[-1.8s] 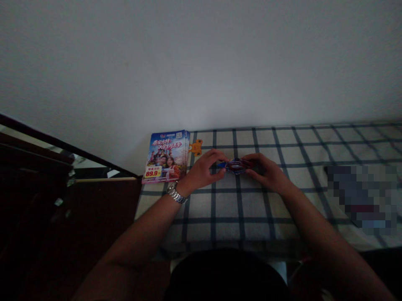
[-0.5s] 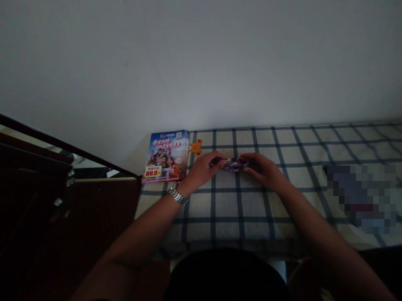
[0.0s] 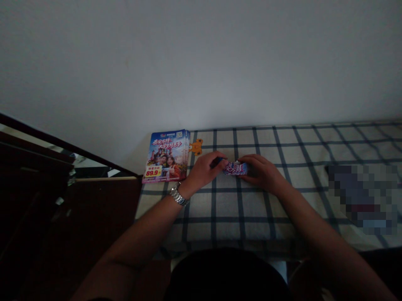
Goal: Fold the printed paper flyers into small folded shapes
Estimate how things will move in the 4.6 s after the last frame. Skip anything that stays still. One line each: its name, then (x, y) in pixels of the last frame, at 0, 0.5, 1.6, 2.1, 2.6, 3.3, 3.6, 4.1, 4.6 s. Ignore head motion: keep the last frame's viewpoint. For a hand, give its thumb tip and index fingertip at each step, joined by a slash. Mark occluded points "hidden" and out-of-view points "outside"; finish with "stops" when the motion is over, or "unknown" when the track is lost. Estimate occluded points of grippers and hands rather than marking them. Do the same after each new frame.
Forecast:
folded blue and pink flyer: (235, 168) (234, 168) (235, 170) (236, 169) (236, 170) (237, 164) (259, 144) (278, 140) (277, 140)
left hand: (228, 162)/(227, 161) (232, 175)/(231, 161) (234, 179)/(234, 164) (233, 173)/(231, 164) (232, 170)/(228, 169) (230, 167)/(234, 156) (227, 166)/(230, 157) (227, 168)/(230, 162) (228, 169)/(230, 164)
right hand: (241, 176)/(237, 161) (241, 176)/(237, 162) (240, 178)/(237, 163) (240, 177)/(238, 165) (240, 177)/(237, 165) (245, 168)/(243, 160) (265, 152)/(267, 145) (280, 146)/(285, 141) (281, 144)/(289, 136)

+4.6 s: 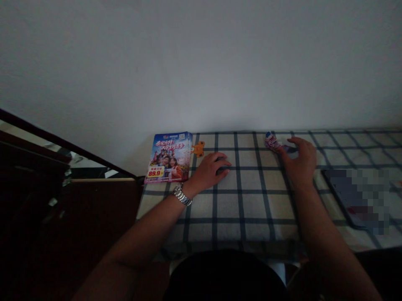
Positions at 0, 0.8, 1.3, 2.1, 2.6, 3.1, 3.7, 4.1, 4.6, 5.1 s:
colorful printed flyer with white back: (168, 158) (168, 158) (168, 158) (168, 158) (168, 158) (228, 163) (228, 163) (228, 160) (229, 162) (231, 165)
left hand: (229, 171)/(231, 166) (229, 172)/(231, 167) (190, 174)/(194, 166) (173, 182)/(176, 174) (170, 172)/(174, 168) (225, 184)/(231, 179) (232, 191)/(236, 178) (229, 181)/(231, 178) (230, 180)/(231, 174) (226, 170)/(229, 167)
right hand: (280, 148)/(287, 140) (246, 171)/(243, 160) (247, 170)/(244, 160) (247, 169)/(244, 160) (247, 169)/(244, 160) (250, 164)/(247, 155) (243, 181)/(239, 171) (244, 185)/(240, 172) (245, 177)/(241, 174) (244, 170)/(243, 169)

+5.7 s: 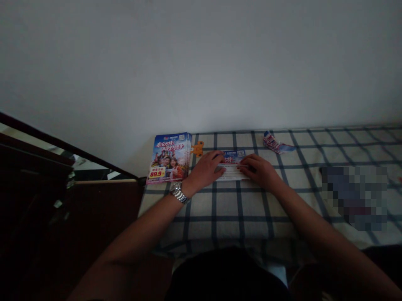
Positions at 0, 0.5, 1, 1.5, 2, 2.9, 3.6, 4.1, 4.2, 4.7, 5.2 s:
left hand: (224, 169)/(225, 163) (224, 164)/(225, 154) (223, 162)/(224, 151) (223, 160)/(224, 151) (222, 160)/(221, 152) (219, 160)/(220, 155) (219, 160)/(220, 155) (219, 159)/(220, 154) (219, 159)/(220, 154) (219, 159)/(220, 154) (221, 160)/(226, 159)
right hand: (241, 168)/(240, 167) (241, 163)/(242, 161) (241, 159)/(238, 153) (241, 158)/(238, 152) (241, 158)/(239, 153) (241, 157)/(239, 154) (241, 157)/(240, 155) (241, 157)/(240, 154) (241, 157)/(240, 154) (241, 157)/(240, 154) (240, 158)/(239, 158)

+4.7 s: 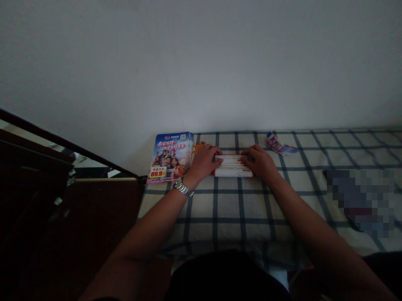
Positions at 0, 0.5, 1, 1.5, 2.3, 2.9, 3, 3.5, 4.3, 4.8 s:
left hand: (220, 160)/(221, 155) (223, 161)/(228, 160) (230, 168)/(232, 164) (231, 174)/(234, 163) (232, 171)/(234, 162) (232, 174)/(234, 162) (232, 175)/(234, 162) stops
right hand: (243, 158)/(242, 155) (242, 159)/(240, 159) (242, 158)/(240, 159) (244, 157)/(240, 157) (237, 173)/(234, 164) (235, 174)/(233, 163) (235, 175)/(234, 163) (234, 175)/(234, 163) (234, 177)/(235, 163) (237, 177)/(235, 163)

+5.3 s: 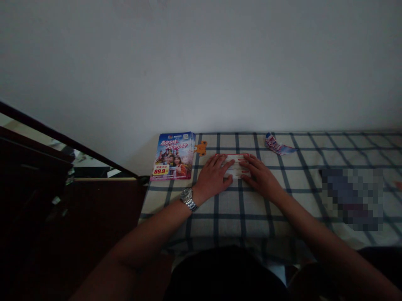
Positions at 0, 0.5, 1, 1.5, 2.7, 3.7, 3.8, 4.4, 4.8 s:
left hand: (231, 176)/(234, 161) (231, 176)/(234, 161) (231, 176)/(234, 161) (231, 175)/(234, 161) (228, 176)/(233, 161) (220, 175)/(230, 159) (217, 175)/(227, 159) (215, 175)/(228, 166) (221, 182)/(234, 175)
right hand: (244, 176)/(239, 164) (251, 177)/(244, 166) (245, 172)/(240, 160) (235, 172)/(235, 156) (235, 176)/(234, 159) stops

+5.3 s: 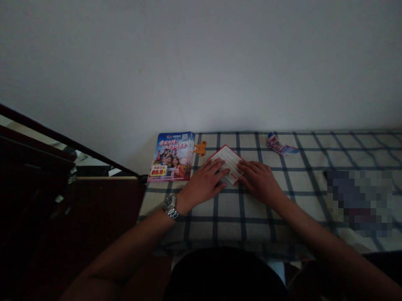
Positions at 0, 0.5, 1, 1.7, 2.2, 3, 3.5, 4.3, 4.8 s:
left hand: (226, 185)/(230, 171) (227, 184)/(225, 173) (226, 190)/(225, 178) (222, 183)/(222, 178) (222, 176)/(221, 174) (225, 165)/(221, 159) (224, 160)/(223, 156) (223, 162)/(222, 160) (224, 162)/(225, 158)
right hand: (240, 178)/(237, 167) (241, 186)/(237, 176) (244, 183)/(238, 179) (246, 180)/(241, 179) (245, 171)/(243, 171) (243, 160)/(244, 163) (241, 159)/(241, 155) (241, 162)/(238, 156) (240, 163)/(237, 155)

